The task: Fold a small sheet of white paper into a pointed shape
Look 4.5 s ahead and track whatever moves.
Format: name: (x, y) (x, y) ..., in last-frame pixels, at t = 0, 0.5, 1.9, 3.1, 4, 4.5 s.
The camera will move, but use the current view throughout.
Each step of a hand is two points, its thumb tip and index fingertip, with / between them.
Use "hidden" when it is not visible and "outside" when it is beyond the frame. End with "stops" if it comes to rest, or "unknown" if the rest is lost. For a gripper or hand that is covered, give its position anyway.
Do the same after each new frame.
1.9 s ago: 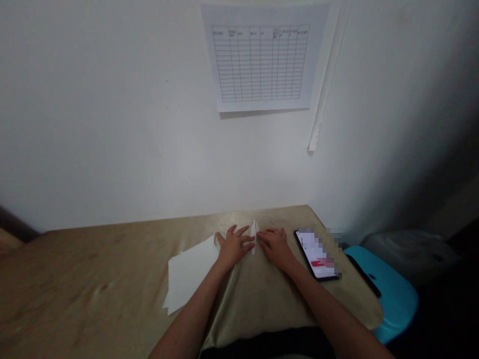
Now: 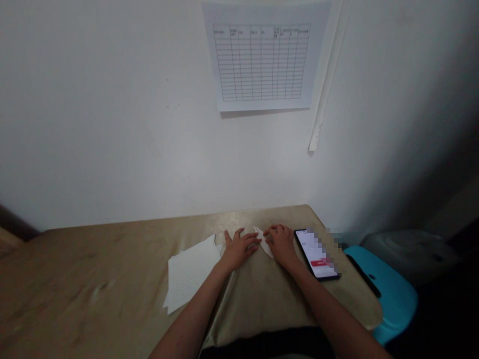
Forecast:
left hand: (258, 248)/(262, 242) (258, 244)/(262, 239) (265, 254)/(260, 234) (260, 251)/(258, 232) (261, 248)/(258, 240) (266, 262)/(259, 239)
right hand: (269, 239)/(265, 235) (269, 239)/(264, 240) (266, 246)/(261, 237) (267, 264)/(262, 243) (265, 244)/(263, 236) (267, 254)/(265, 239)

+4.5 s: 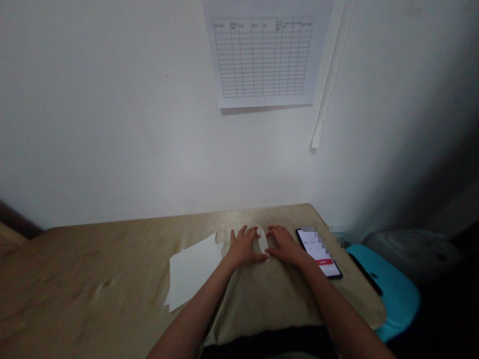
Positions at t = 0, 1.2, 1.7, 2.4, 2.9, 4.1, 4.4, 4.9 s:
left hand: (268, 260)/(261, 237) (264, 264)/(262, 241) (263, 256)/(261, 243) (262, 250)/(262, 248) (260, 243)/(260, 244) (260, 244)/(259, 244) (260, 243)/(261, 239) (261, 243)/(261, 240)
right hand: (269, 252)/(267, 237) (270, 250)/(262, 242) (270, 246)/(264, 244) (269, 243)/(264, 243) stops

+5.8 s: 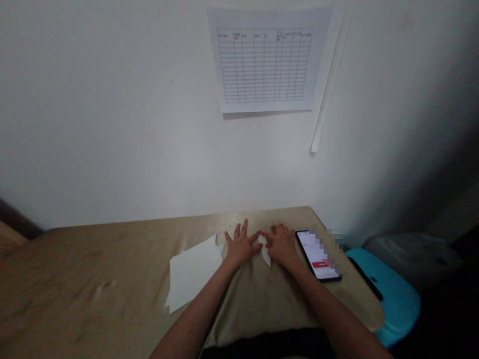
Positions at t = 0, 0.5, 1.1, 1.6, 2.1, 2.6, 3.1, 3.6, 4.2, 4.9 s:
left hand: (261, 246)/(261, 232) (261, 246)/(259, 230) (260, 246)/(260, 244) (261, 246)/(260, 234) (260, 246)/(256, 230) (261, 246)/(254, 229) (260, 246)/(253, 230) (258, 245)/(254, 230) (258, 246)/(254, 230) (254, 243)/(253, 239)
right hand: (268, 245)/(262, 233) (267, 242)/(261, 232) (267, 242)/(266, 242) (267, 244)/(261, 233) (267, 243)/(264, 234) (268, 243)/(264, 237) (266, 242)/(264, 234) (265, 243)/(262, 237) (266, 242)/(261, 236) (266, 243)/(265, 240)

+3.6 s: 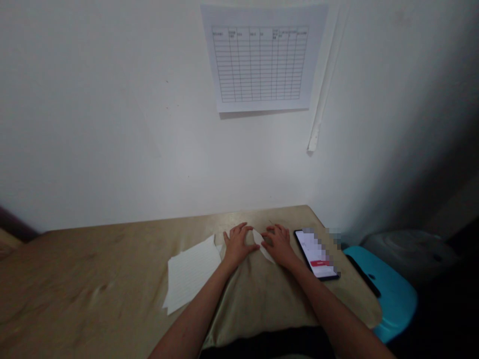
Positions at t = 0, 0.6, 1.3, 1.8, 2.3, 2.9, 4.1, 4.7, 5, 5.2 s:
small folded white paper: (261, 245) (260, 243) (259, 242) (262, 234) (261, 242) (261, 251) (260, 247) (260, 246) (258, 240) (258, 239)
left hand: (257, 245)/(253, 229) (257, 246)/(252, 230) (252, 243)/(251, 238) (252, 239)/(253, 231) (255, 241)/(256, 236) (257, 246)/(256, 244) (258, 254)/(257, 250) stops
right hand: (264, 243)/(261, 236) (264, 242)/(259, 235) (265, 242)/(264, 240) (271, 239)/(271, 239) (265, 242)/(263, 245) stops

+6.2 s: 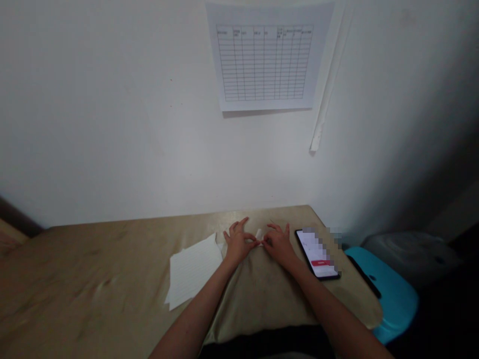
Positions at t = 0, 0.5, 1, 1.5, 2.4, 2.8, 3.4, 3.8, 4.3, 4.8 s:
left hand: (258, 244)/(256, 243) (258, 244)/(255, 242) (258, 243)/(253, 235) (257, 244)/(260, 240) (259, 243)/(261, 236) (259, 243)/(259, 234) stops
right hand: (265, 241)/(264, 245) (265, 240)/(263, 244) (265, 239)/(264, 243) (265, 243)/(260, 245) (264, 241)/(261, 244) (263, 242)/(261, 243) (263, 241)/(262, 240) (262, 242)/(261, 242) (263, 243)/(258, 232) (264, 243)/(260, 230)

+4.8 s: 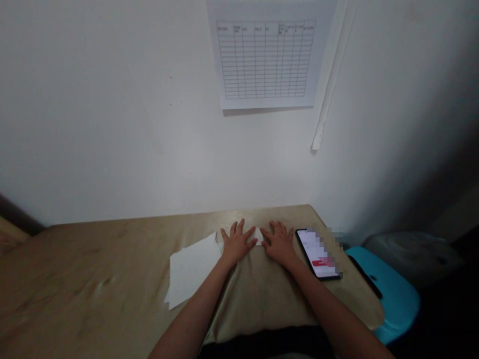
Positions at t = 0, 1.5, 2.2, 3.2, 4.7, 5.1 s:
left hand: (256, 241)/(255, 228) (257, 241)/(260, 237) (261, 244)/(261, 239) (261, 245)/(260, 244) (255, 239)/(255, 239) (255, 239)/(255, 239)
right hand: (264, 242)/(261, 230) (266, 234)/(267, 232) (263, 236)/(263, 237) stops

